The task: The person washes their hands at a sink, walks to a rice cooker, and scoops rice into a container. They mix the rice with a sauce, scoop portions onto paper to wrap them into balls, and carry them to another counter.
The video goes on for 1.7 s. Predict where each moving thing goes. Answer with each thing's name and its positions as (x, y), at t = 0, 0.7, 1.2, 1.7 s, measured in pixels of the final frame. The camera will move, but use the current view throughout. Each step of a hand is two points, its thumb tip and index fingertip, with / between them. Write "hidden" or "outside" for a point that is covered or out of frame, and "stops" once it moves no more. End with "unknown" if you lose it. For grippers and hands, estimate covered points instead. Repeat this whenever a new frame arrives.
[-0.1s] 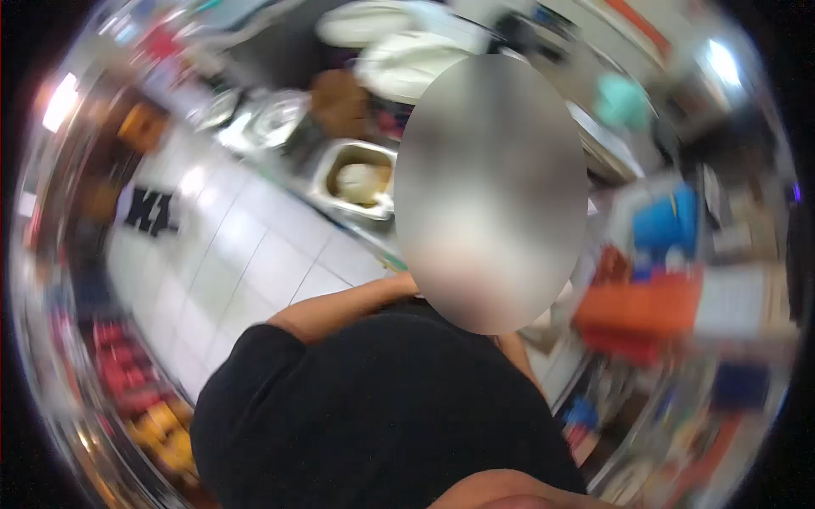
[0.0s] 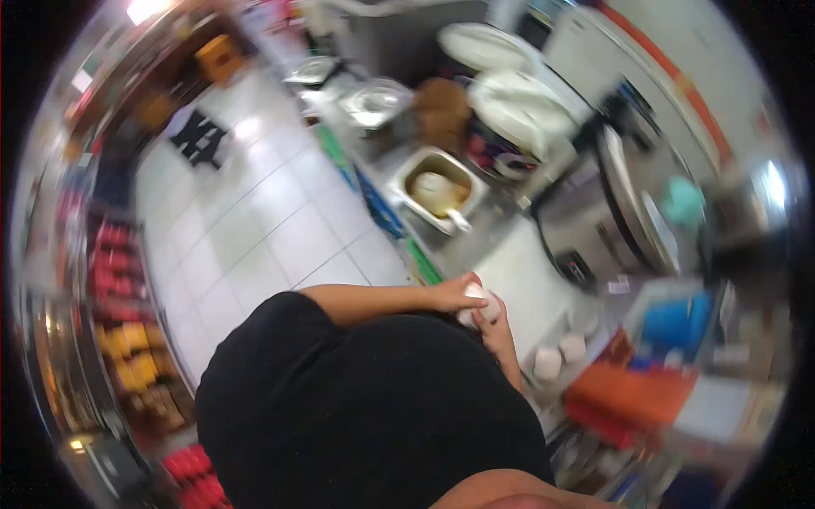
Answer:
white paper-wrapped rice ball: (471, 302) (177, 289) (167, 332) hidden
white paper-wrapped rice ball: (489, 309) (223, 255) (145, 214) (101, 223)
left hand: (480, 299)/(477, 286) (172, 281)/(176, 278) (168, 324)/(170, 330) (149, 305)/(148, 306)
right hand: (472, 310)/(485, 291) (219, 244)/(222, 249) (138, 209)/(144, 216) (99, 217)/(101, 223)

